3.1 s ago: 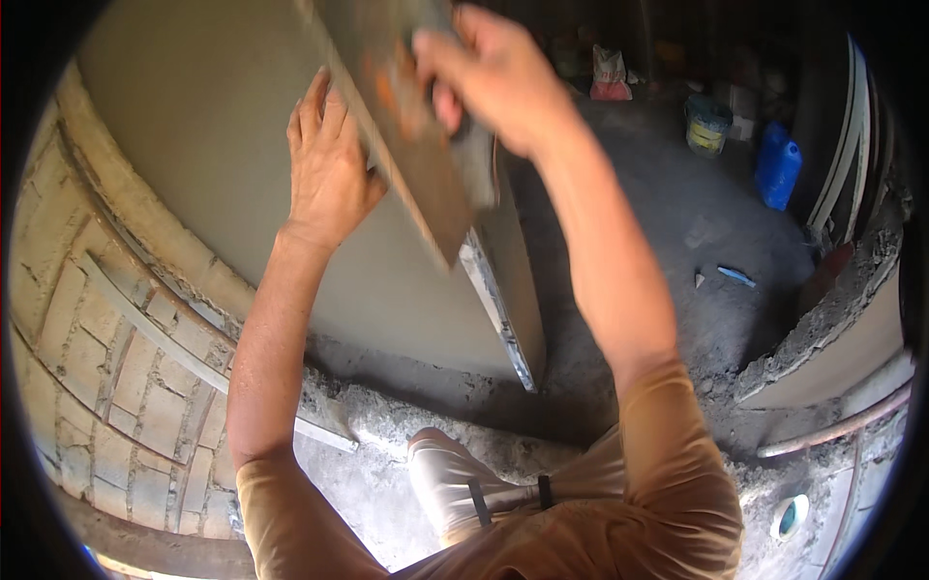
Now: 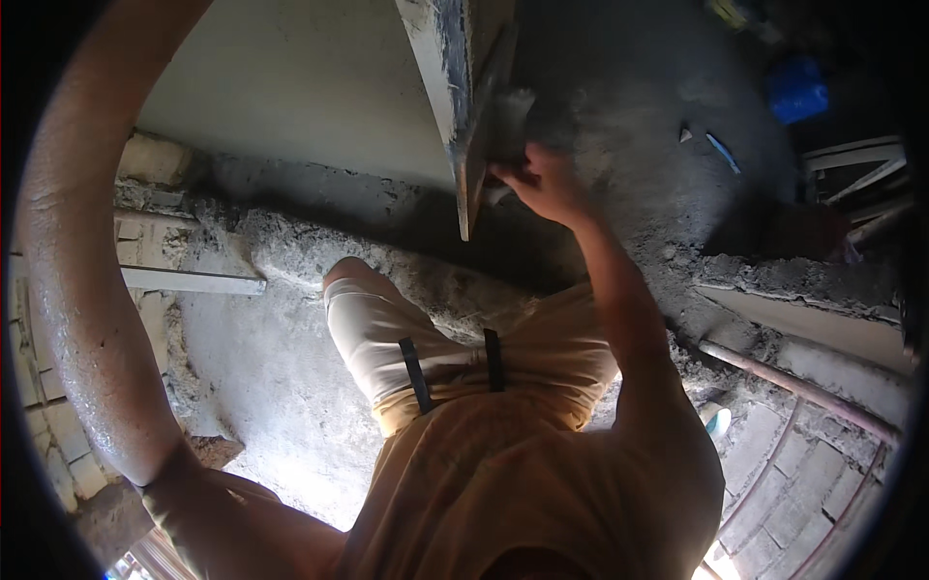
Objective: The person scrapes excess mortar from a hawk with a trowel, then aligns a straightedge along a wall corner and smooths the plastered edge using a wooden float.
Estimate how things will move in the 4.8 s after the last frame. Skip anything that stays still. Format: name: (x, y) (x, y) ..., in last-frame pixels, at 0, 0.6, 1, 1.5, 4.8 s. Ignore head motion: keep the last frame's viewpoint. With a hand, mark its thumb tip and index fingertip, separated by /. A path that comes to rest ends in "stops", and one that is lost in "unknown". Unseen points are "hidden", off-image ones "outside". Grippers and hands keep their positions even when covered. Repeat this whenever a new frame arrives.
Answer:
wooden plastering float: (486, 133) (514, 158) (487, 132) (485, 147) (520, 144)
right hand: (492, 172)/(511, 163) (518, 163)/(531, 163) (502, 142)/(511, 137) (495, 161)/(503, 160) (521, 158)/(524, 155)

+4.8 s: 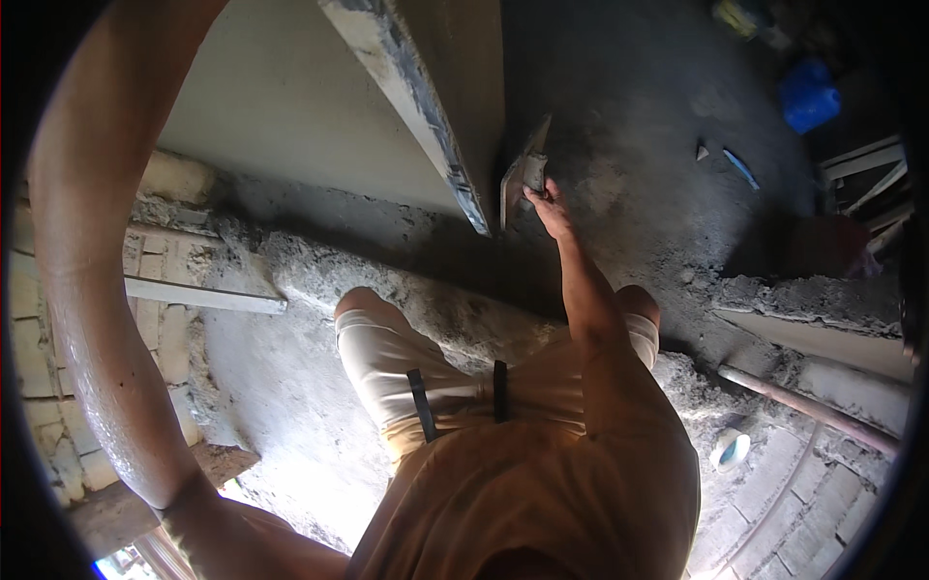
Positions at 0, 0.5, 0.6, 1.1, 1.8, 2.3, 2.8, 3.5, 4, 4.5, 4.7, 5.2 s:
wooden plastering float: (524, 171) (508, 212) (502, 212) (496, 163) (527, 159) (491, 12) hidden (555, 115) (480, 73) hidden hidden hidden
right hand: (525, 185)/(529, 182) (513, 204)/(514, 211) (508, 206)/(508, 213) (506, 152)/(507, 161) (536, 156)/(532, 168) outside/(515, 13) unknown

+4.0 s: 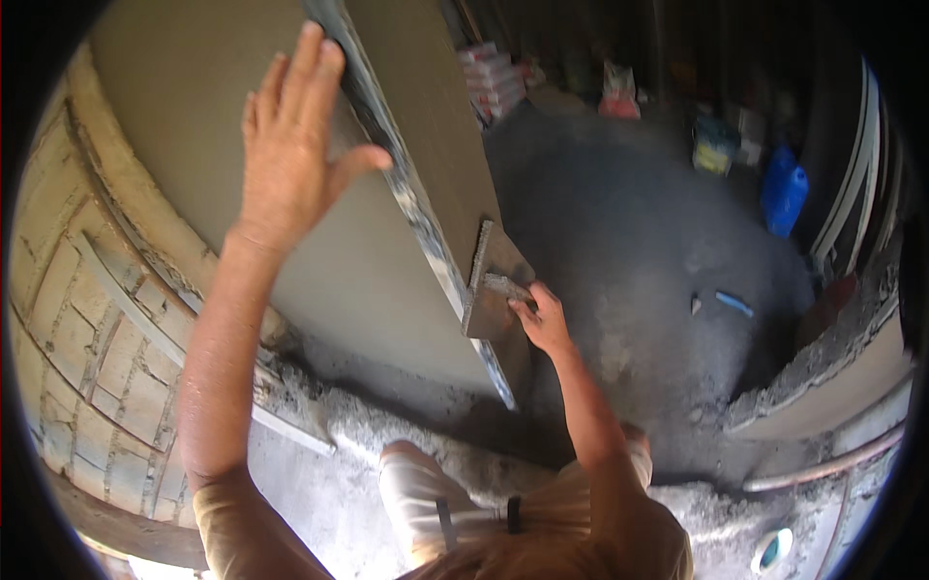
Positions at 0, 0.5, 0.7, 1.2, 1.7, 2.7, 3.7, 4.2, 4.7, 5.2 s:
wooden plastering float: (496, 284) outside hidden hidden outside hidden hidden hidden hidden hidden
left hand: (375, 154)/(329, 43) (394, 184)/(372, 97) (381, 187)/(379, 118) unknown
right hand: (507, 301)/(518, 292) outside unknown

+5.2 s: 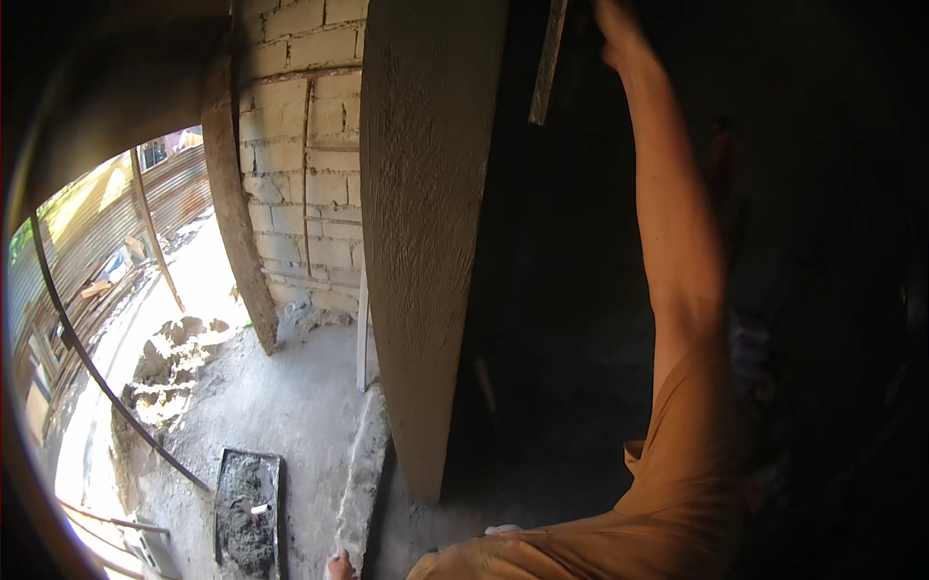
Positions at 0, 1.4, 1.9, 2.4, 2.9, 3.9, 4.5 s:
wooden plastering float: (559, 51) (506, 299) (512, 386) (483, 397) (472, 433) (457, 472) (463, 483)
left hand: (346, 546)/(347, 553) (378, 571)/(377, 578) outside outside outside outside outside
right hand: outside (496, 291)/(500, 266) (513, 390)/(515, 378) (485, 402)/(481, 387) (477, 418)/(479, 404) (467, 458)/(467, 452) (467, 486)/(465, 477)

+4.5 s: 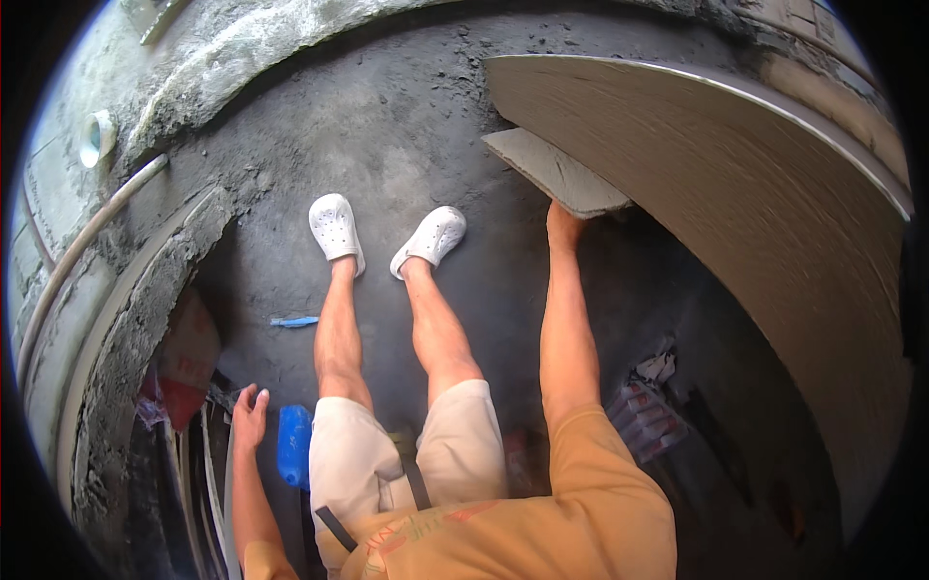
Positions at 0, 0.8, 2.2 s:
wooden plastering float: (559, 173) (602, 227) (680, 423)
left hand: (264, 392)/(254, 384) (261, 388)/(254, 380) (254, 478)/(226, 450)
right hand: (554, 185)/(572, 173) (599, 238)/(614, 232) (636, 440)/(669, 430)

